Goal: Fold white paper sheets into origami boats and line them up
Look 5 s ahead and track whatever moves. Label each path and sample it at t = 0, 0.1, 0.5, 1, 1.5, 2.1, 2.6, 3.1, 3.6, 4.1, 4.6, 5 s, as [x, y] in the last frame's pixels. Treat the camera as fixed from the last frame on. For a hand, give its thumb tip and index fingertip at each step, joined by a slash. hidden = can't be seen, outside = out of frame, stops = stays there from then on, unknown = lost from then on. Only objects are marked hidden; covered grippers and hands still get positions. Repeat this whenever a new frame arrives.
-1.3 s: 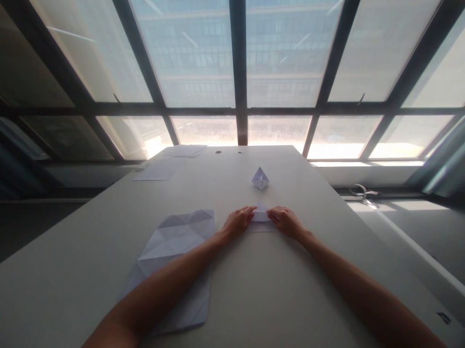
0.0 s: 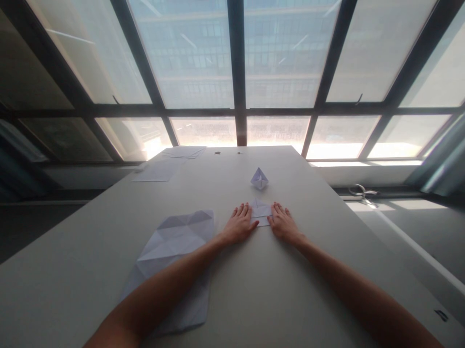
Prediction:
small folded white paper: [261, 215] [261, 215] [261, 214] [259, 214] [259, 214] [258, 205] [260, 210] stops
left hand: [258, 221]/[252, 208] [257, 222]/[254, 208] [257, 223]/[259, 211] [258, 224]/[259, 210] [257, 222]/[260, 215] [246, 212]/[257, 208] [259, 225]/[258, 210] [259, 223]/[252, 208] [249, 215]/[250, 205] [250, 216]/[250, 200] [249, 212]/[249, 196] [247, 209]/[249, 209]
right hand: [269, 217]/[270, 206] [269, 217]/[270, 206] [269, 217]/[264, 207] [263, 223]/[260, 210] [264, 220]/[261, 215] [273, 212]/[264, 206] [269, 223]/[264, 209] [263, 221]/[266, 209] [268, 216]/[269, 208] [268, 217]/[268, 209] [270, 213]/[267, 211] [273, 208]/[271, 210]

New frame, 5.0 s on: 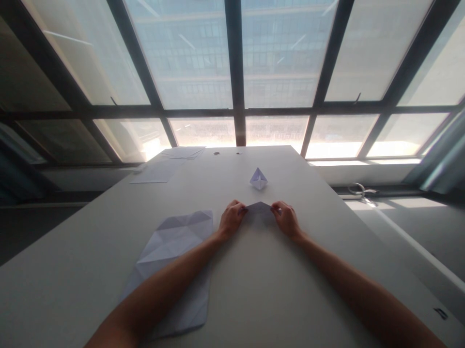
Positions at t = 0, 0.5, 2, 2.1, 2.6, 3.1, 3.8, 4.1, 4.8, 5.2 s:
right hand: [272, 208]/[271, 209] [271, 211]/[266, 210] [274, 208]/[273, 210] [274, 207]/[273, 210] [274, 207]/[273, 209] [274, 208]/[273, 209] [273, 208]/[271, 211] [273, 209]/[271, 211] [274, 203]/[272, 205] [284, 200]/[280, 199]

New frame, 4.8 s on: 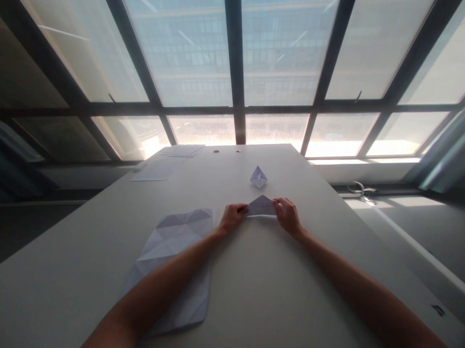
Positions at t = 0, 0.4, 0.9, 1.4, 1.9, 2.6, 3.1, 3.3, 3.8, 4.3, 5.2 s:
small folded white paper: [262, 206] [260, 202] [259, 201] [259, 201] [257, 200] [257, 200] [260, 200] [259, 200] [261, 201] [262, 207] [264, 218]
left hand: [249, 210]/[253, 207] [246, 208]/[249, 204] [246, 207]/[249, 203] [245, 206]/[248, 202] [245, 205]/[247, 202] [244, 205]/[246, 202] [249, 207]/[251, 205] [249, 207]/[250, 205] [249, 207]/[250, 206] [251, 213]/[252, 199] [259, 230]/[268, 221]
right hand: [274, 202]/[271, 203] [283, 198]/[280, 197] [280, 203]/[279, 202] [280, 204]/[282, 202] [281, 203]/[281, 201] [278, 202]/[277, 206] [282, 197]/[283, 196] [280, 200]/[279, 196] [281, 199]/[279, 199] [283, 199]/[281, 195] [278, 208]/[276, 208]

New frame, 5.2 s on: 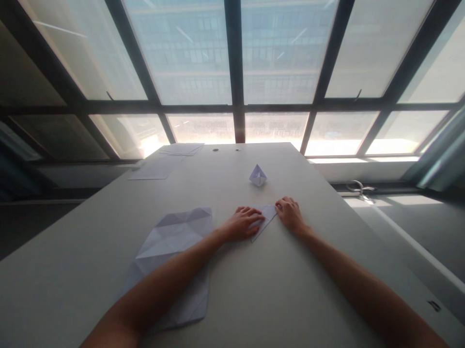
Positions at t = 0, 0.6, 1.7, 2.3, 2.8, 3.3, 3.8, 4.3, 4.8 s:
right hand: [277, 206]/[275, 206] [265, 212]/[266, 202] [253, 229]/[256, 205] [271, 208]/[272, 198] [264, 216]/[262, 203] unknown

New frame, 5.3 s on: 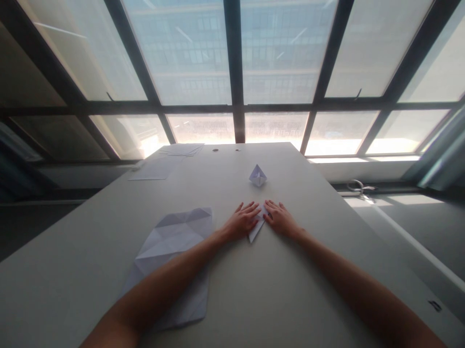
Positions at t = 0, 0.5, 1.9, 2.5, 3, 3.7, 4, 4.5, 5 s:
small folded white paper: [257, 220] [258, 221] [255, 209] [254, 211] [256, 211] [256, 215] [257, 216] stops
left hand: [257, 221]/[263, 211] [260, 225]/[266, 213] [254, 217]/[251, 206] [242, 211]/[248, 203] [248, 206]/[252, 195] [248, 213]/[255, 207] [256, 220]/[257, 205] [258, 222]/[263, 211] [261, 224]/[265, 209]
right hand: [264, 215]/[263, 203] [267, 214]/[265, 203] [267, 213]/[266, 207] [267, 216]/[260, 210] [266, 211]/[260, 202] [260, 226]/[252, 211] [260, 221]/[255, 206] [266, 214]/[263, 204] [267, 214]/[262, 205]

